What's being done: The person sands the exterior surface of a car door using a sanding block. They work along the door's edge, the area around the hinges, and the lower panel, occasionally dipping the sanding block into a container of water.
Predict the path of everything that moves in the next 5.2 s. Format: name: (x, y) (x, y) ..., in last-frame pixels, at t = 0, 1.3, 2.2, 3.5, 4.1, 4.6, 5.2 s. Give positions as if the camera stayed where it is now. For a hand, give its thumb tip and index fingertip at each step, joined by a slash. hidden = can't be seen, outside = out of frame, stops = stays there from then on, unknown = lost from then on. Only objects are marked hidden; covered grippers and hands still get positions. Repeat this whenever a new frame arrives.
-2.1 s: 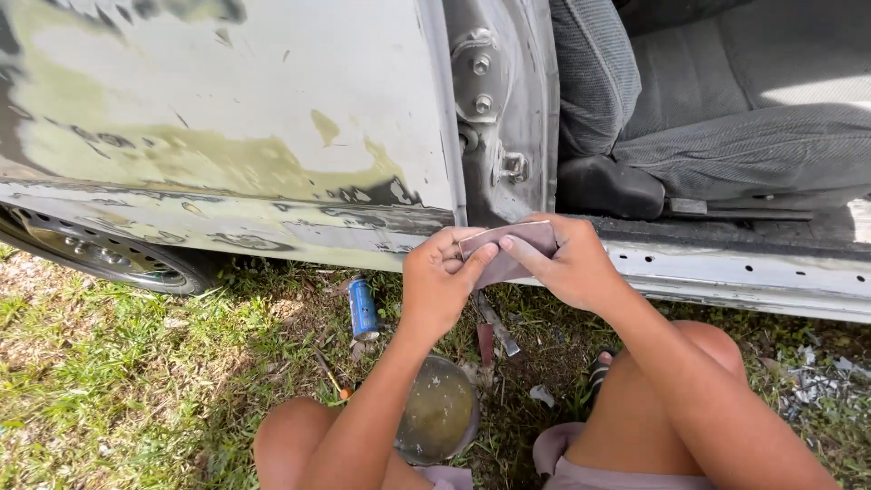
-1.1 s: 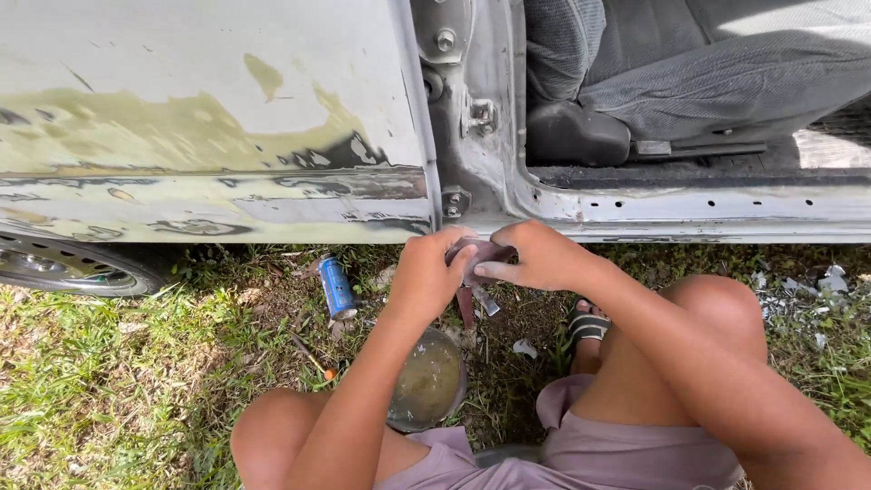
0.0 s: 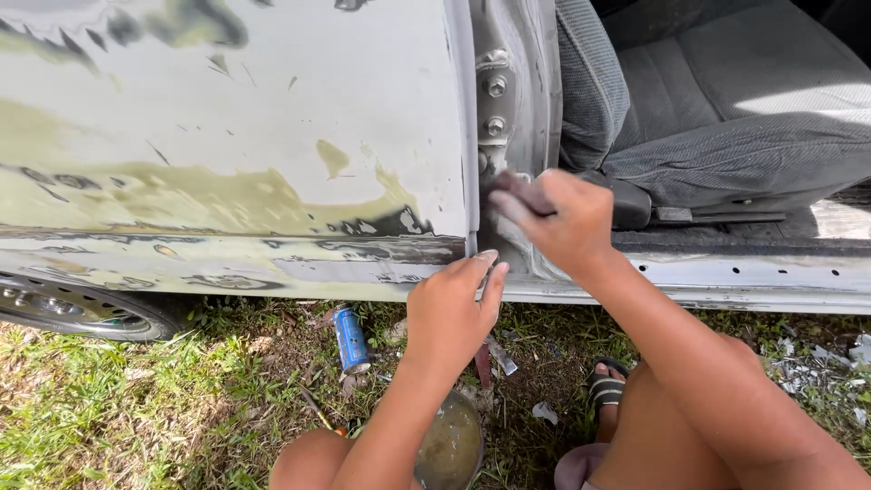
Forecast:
folded maroon sandpaper: (523, 195) (536, 199) (536, 197) (534, 202) (533, 196) (532, 210) (547, 225)
left hand: (503, 268)/(497, 257) (518, 281)/(509, 265) (521, 292)/(511, 275) (508, 298)/(502, 283) (516, 296)/(509, 271) (513, 285)/(505, 273) (510, 297)/(495, 256)
right hand: (497, 193)/(539, 208) (518, 193)/(566, 212) (548, 191)/(570, 148) (507, 197)/(503, 184) (514, 181)/(518, 155) (511, 201)/(509, 179) (538, 241)/(566, 173)

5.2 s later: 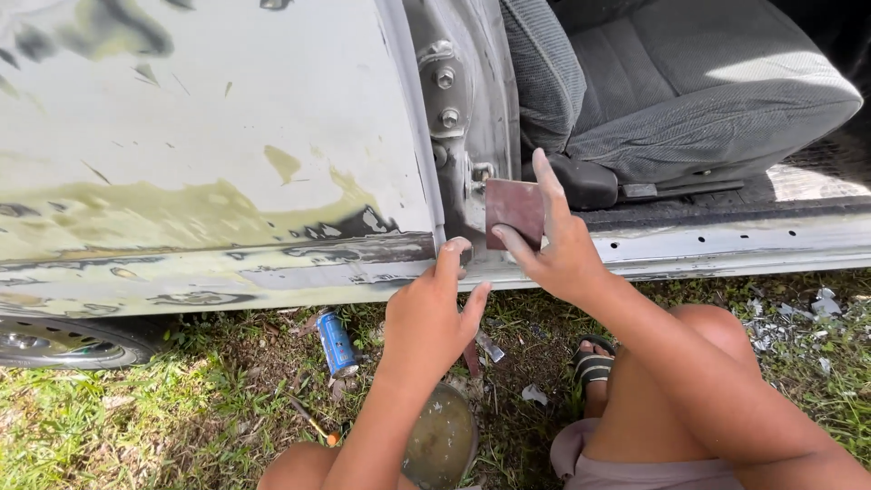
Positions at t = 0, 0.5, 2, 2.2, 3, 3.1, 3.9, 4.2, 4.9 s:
folded maroon sandpaper: (513, 214) (498, 205) (501, 242) (490, 230) (496, 208) (495, 204) (498, 212) (500, 208) (491, 213)
left hand: (484, 288)/(466, 249) (486, 277)/(471, 245) (485, 248)/(486, 251) (475, 253)/(474, 254) (472, 254)/(470, 249) (469, 254)/(469, 250) (483, 257)/(473, 232) (489, 257)/(467, 217) (490, 255)/(470, 223)
right hand: (506, 230)/(526, 160) (479, 200)/(500, 178) (489, 218)/(484, 225) (484, 199)/(474, 203) (482, 195)/(479, 202) (483, 192)/(482, 199) (485, 194)/(480, 200) (484, 186)/(479, 197) (479, 195)/(479, 204)

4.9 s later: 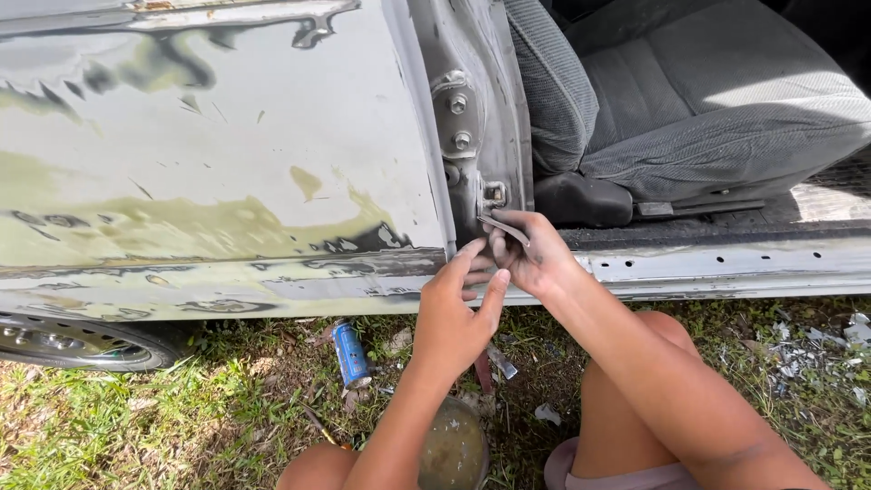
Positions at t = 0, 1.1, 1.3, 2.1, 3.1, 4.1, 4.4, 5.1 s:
folded maroon sandpaper: (506, 231) (515, 227) (513, 236) (512, 224) (514, 201) (511, 227) (513, 230) (554, 214)
left hand: (504, 273)/(485, 241) (492, 279)/(475, 245) (497, 282)/(482, 249) (509, 286)/(493, 254) (508, 283)/(488, 249) (493, 288)/(488, 255) stops
right hand: (495, 213)/(495, 222) (514, 195)/(510, 209) (500, 218)/(500, 211) (507, 216)/(502, 191) (505, 194)/(496, 174) (503, 245)/(521, 178) (506, 249)/(524, 177) (541, 210)/(524, 172)

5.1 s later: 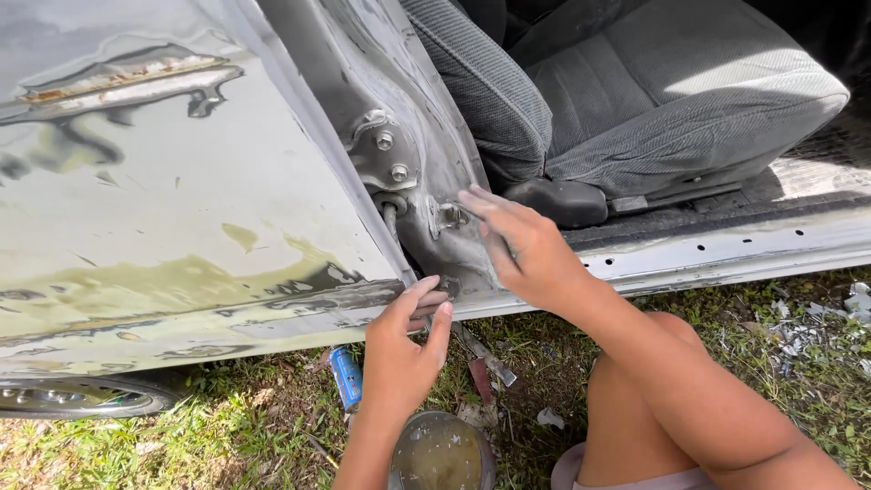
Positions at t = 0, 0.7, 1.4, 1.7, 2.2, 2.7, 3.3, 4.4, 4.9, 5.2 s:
folded maroon sandpaper: (498, 235) (473, 224) (466, 236) (455, 304) (488, 229) (487, 230) (486, 224) (467, 199) (452, 197) (445, 199)
left hand: (447, 310)/(440, 280) (443, 312)/(433, 277) (450, 312)/(444, 281) (446, 319)/(451, 305) (448, 331)/(445, 304) (447, 324)/(445, 300) (449, 335)/(444, 307) (462, 326)/(458, 300) stops
right hand: (486, 232)/(462, 198) (478, 252)/(445, 221) (458, 251)/(455, 199) (457, 311)/(438, 279) (484, 224)/(470, 213) (475, 218)/(485, 227) (472, 232)/(506, 227) (470, 209)/(452, 208) (476, 197)/(451, 194) (473, 199)/(440, 192)

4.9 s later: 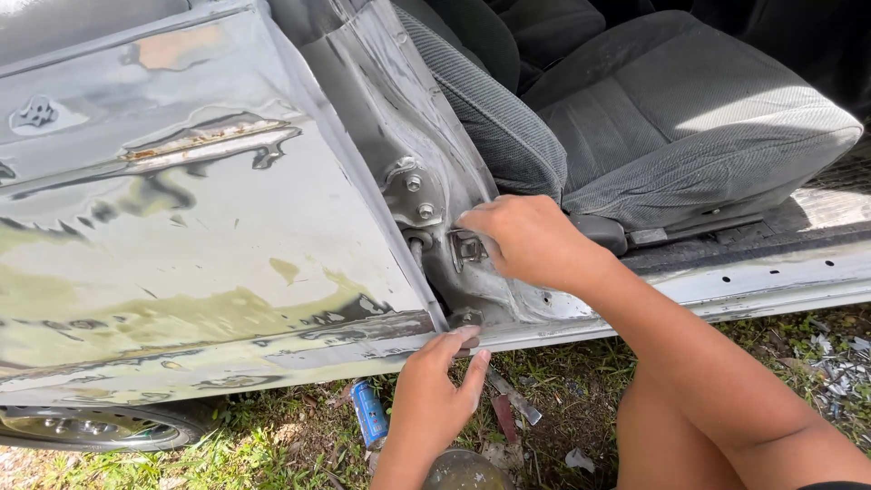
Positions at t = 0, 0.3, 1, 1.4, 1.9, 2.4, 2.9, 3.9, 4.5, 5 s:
folded maroon sandpaper: (471, 234) (465, 236) (471, 255) (455, 254) (464, 232) (457, 257) (456, 240) (456, 249) (459, 243) (449, 252)
right hand: (494, 233)/(470, 231) (491, 235)/(460, 230) (476, 252)/(473, 218) (443, 280)/(433, 255) (456, 246)/(445, 231) (447, 277)/(436, 266) (446, 260)/(432, 245) (448, 273)/(440, 260) (449, 257)/(440, 240) (448, 272)/(435, 255)

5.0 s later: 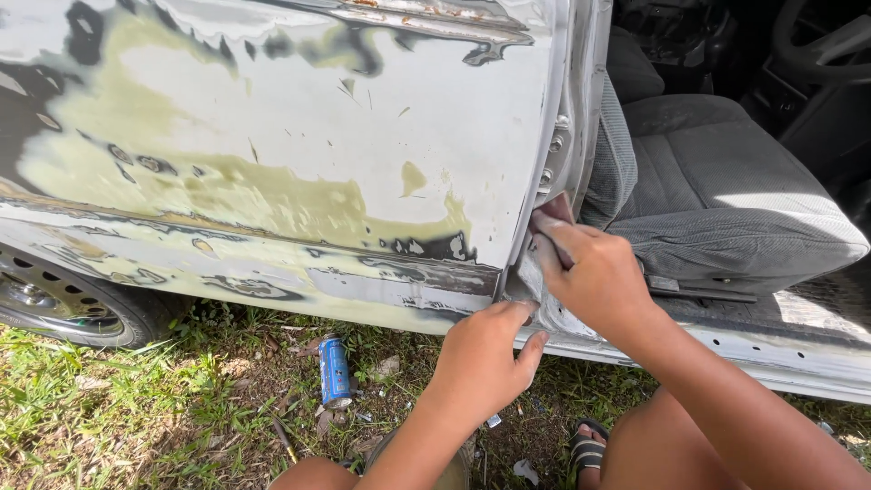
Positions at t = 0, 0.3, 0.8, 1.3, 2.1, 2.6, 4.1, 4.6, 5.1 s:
folded maroon sandpaper: (553, 222) (556, 219) (546, 237) (559, 237) (561, 224) (558, 231) (525, 253) (520, 264) (519, 265)
left hand: (543, 335)/(534, 308) (541, 336)/(534, 310) (534, 336)/(515, 336) (529, 333)/(516, 317) (532, 326)/(519, 314) (530, 332)/(509, 338) (522, 342)/(506, 326) (523, 335)/(507, 320) (511, 349)/(496, 330)
right hand: (544, 240)/(535, 221) (544, 233)/(538, 217) (543, 243)/(528, 238) (554, 240)/(535, 231) (557, 225)/(540, 215) (554, 230)/(538, 220) (526, 252)/(518, 240) (503, 263)/(539, 265) (504, 258)/(543, 280)

